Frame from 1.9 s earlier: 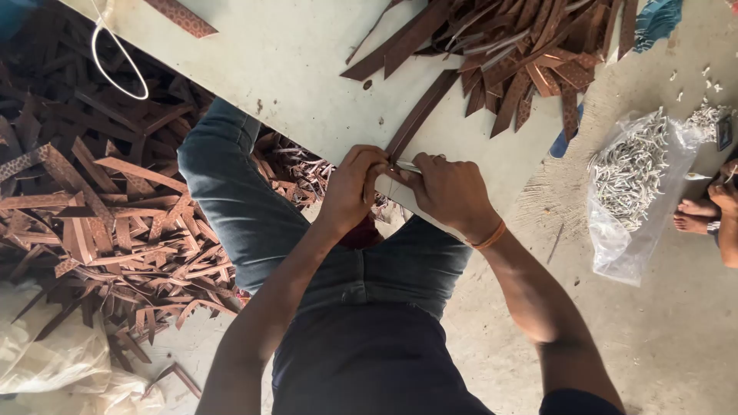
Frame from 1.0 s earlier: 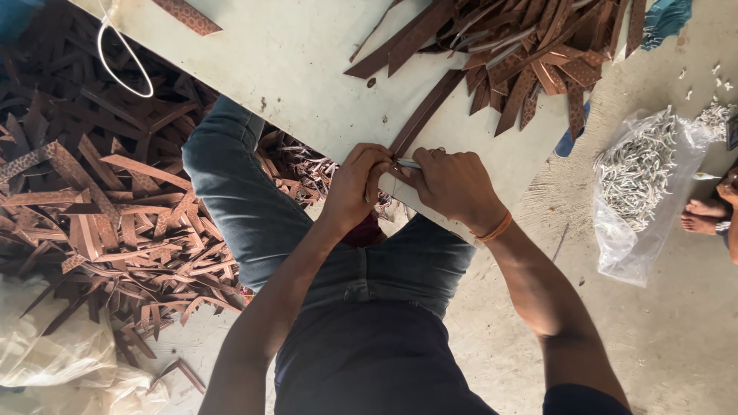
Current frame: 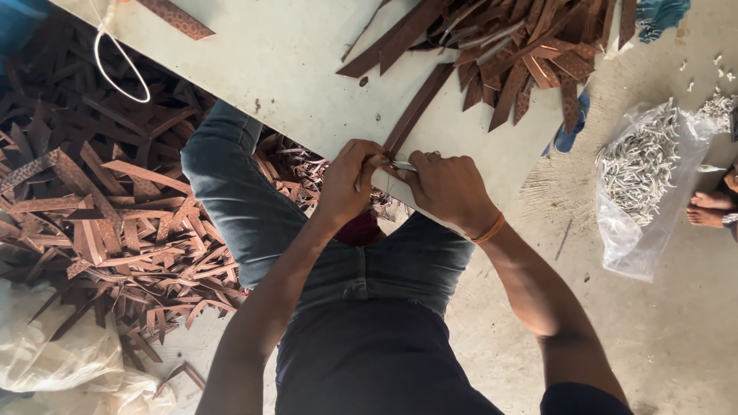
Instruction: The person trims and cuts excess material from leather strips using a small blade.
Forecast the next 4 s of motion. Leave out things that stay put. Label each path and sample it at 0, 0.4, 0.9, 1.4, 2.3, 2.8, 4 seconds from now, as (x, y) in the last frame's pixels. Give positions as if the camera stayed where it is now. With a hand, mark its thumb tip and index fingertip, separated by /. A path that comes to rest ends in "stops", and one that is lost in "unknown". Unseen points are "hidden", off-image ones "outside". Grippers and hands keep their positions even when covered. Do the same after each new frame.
small metal thread snips: (405, 166) (401, 165) (437, 178) (424, 171) (400, 163) (401, 159) (416, 174)
brown V-shaped leather strap: (409, 119) (408, 121) (399, 117) (415, 128) (410, 122) (408, 121) (406, 137)
left hand: (377, 156)/(380, 153) (372, 151)/(378, 150) (387, 158)/(382, 152) (374, 156)/(375, 156) (383, 153)/(377, 153) (384, 168)/(382, 163) (316, 187)/(323, 188)
right hand: (400, 170)/(419, 171) (399, 171)/(416, 171) (417, 178)/(437, 164) (409, 171)/(421, 162) (396, 168)/(412, 166) (401, 165)/(413, 162) (400, 179)/(416, 164)

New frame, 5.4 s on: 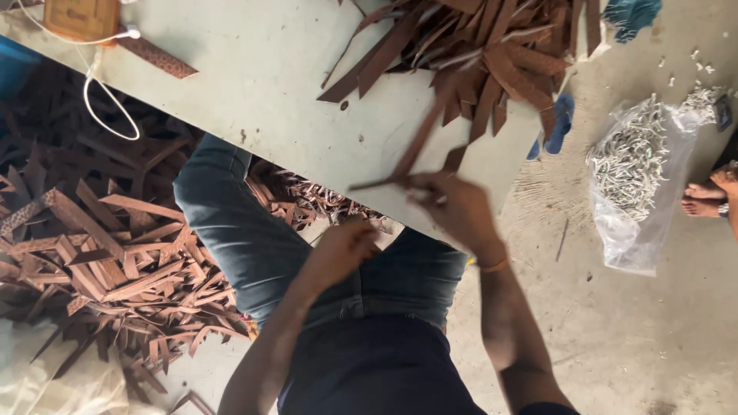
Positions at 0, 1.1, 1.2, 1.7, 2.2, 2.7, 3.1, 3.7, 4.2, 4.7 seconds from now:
small metal thread snips: (431, 198) (452, 202) (453, 201) (449, 206) (456, 185) (415, 196) (416, 193) (422, 199) (433, 202) (430, 198)
brown V-shaped leather strap: (413, 156) (397, 157) (395, 158) (395, 159) (395, 158) (395, 157) (393, 157) (396, 154) (404, 150) (399, 157)
left hand: (375, 239)/(377, 235) (385, 189)/(383, 172) (385, 188)/(383, 171) (385, 190)/(384, 173) (384, 194)/(384, 184) (384, 190)/(383, 181) (385, 187)/(384, 181) (394, 187)/(387, 181) (403, 180)/(395, 177) (388, 184)/(386, 179)
right hand: (414, 193)/(419, 172) (444, 199)/(451, 194) (445, 197)/(446, 192) (421, 206)/(447, 208) (445, 179)/(447, 177) (402, 195)/(405, 196) (402, 198)/(415, 187) (414, 196)/(423, 186) (426, 202)/(432, 189) (409, 203)/(425, 182)

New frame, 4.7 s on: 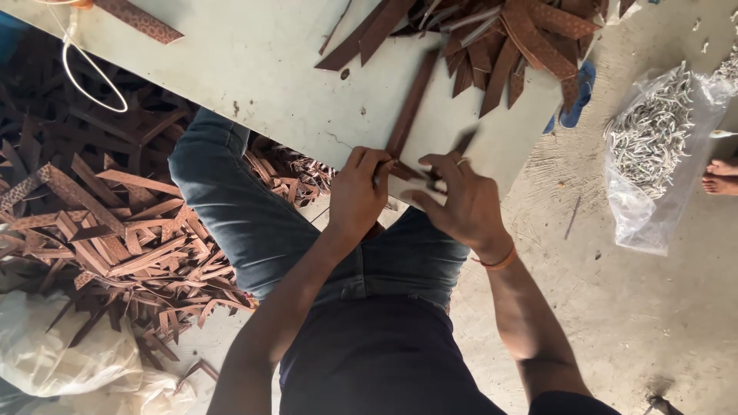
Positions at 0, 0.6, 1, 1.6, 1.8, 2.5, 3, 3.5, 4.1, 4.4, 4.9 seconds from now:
small metal thread snips: (434, 179) (413, 172) (402, 170) (398, 168) (398, 172) (398, 168) (399, 168) (403, 171) (395, 168) stops
left hand: (388, 164)/(386, 158) (382, 176)/(389, 160) (378, 178)/(382, 163) (380, 176)/(384, 161) (380, 175)/(382, 164) (377, 182)/(381, 169) (383, 177)/(383, 171) (370, 183)/(376, 170) (370, 170)/(374, 166) (369, 188)/(375, 171) (366, 177)/(371, 166)
right hand: (411, 185)/(428, 162) (409, 174)/(430, 176) (406, 176)/(422, 177) (403, 173)/(419, 173) (402, 175)/(421, 177) (399, 168)/(417, 170) (402, 173)/(418, 171) (404, 173)/(421, 172) (401, 176)/(416, 171) (399, 175)/(414, 169) (393, 176)/(408, 169)

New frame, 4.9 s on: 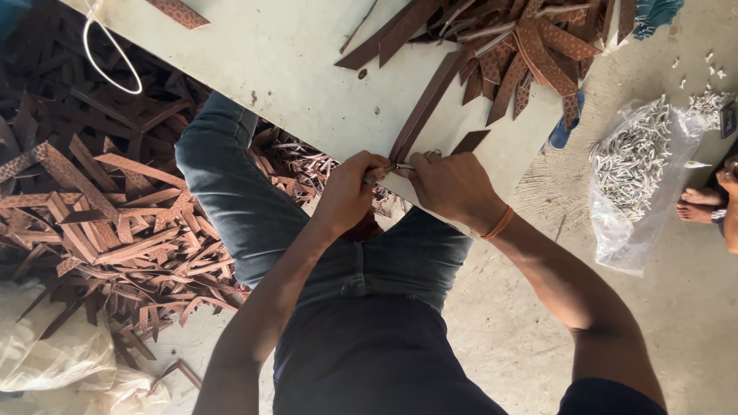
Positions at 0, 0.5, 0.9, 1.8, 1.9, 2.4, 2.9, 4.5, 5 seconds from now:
small metal thread snips: (404, 167) (400, 164) (401, 167) (399, 168) (402, 165) (398, 165) (394, 170) (268, 211) (406, 157)
brown V-shaped leather strap: (406, 138) (405, 137) (404, 139) (403, 138) (400, 136) (397, 137) (397, 140) (40, 217) (137, 196)
left hand: (377, 173)/(382, 163) (375, 176)/(383, 162) (373, 172)/(380, 164) (372, 169)/(377, 165) (373, 170)/(376, 165) (368, 175)/(374, 166) (369, 178)/(373, 164) (345, 222)/(342, 208) unknown
right hand: (404, 173)/(419, 168) (403, 169)/(421, 168) (401, 175)/(419, 169) (399, 173)/(414, 169) (400, 170)/(421, 168) (396, 171)/(412, 169) (394, 177)/(410, 170) (258, 222)/(258, 193) (390, 151)/(398, 148)

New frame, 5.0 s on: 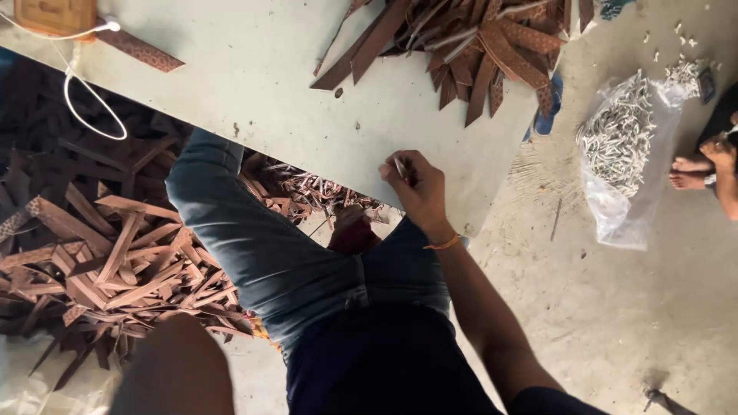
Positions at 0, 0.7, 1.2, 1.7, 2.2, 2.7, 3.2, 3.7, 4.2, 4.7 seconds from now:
small metal thread snips: (402, 169) (402, 165) (509, 75) (551, 114) (419, 145) (432, 207) (450, 176) (415, 184) (410, 173) (405, 172)
brown V-shaped leather strap: hidden hidden (506, 47) (535, 50) (385, 168) (392, 153) (396, 154) (399, 146) (392, 148) (393, 146)
right hand: (386, 165)/(394, 162) (386, 165)/(394, 161) (485, 72)/(495, 71) (549, 95)/(551, 79) (406, 141)/(400, 130) (419, 204)/(419, 191) (435, 174)/(440, 167) (404, 190)/(420, 183) (407, 177)/(418, 174) (404, 177)/(421, 178)

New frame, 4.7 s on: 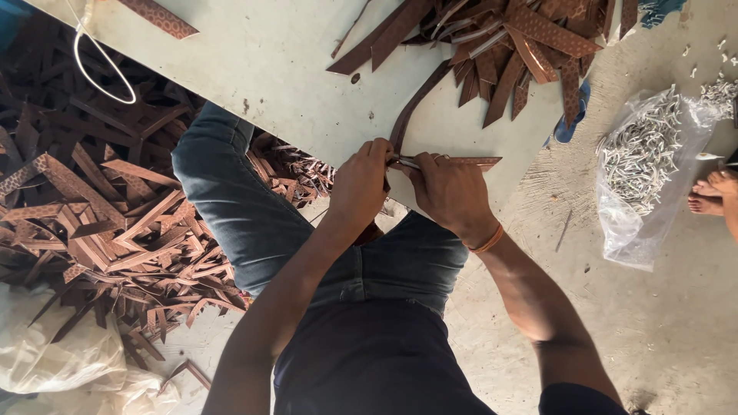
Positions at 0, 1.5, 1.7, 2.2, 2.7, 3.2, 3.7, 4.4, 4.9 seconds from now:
small metal thread snips: (408, 164) (413, 168) (412, 167) (418, 170) (418, 173) (416, 170) (417, 170) (430, 174) (431, 173)
brown V-shaped leather strap: (398, 136) (410, 148) (409, 147) (411, 154) (412, 156) (412, 153) (404, 143) stops
left hand: (384, 178)/(387, 153) (395, 175)/(389, 174) (395, 176)/(390, 174) (398, 180)/(392, 174) (398, 179)/(391, 178) (398, 182)/(391, 177) (387, 165)/(382, 161) (388, 173)/(394, 156) (384, 155)/(383, 155)
right hand: (407, 169)/(423, 172) (410, 178)/(430, 177) (412, 173)/(430, 175) (418, 176)/(429, 170) (419, 178)/(433, 177) (417, 178)/(427, 173) (411, 174)/(423, 175) (414, 178)/(424, 166) (418, 172)/(429, 163)

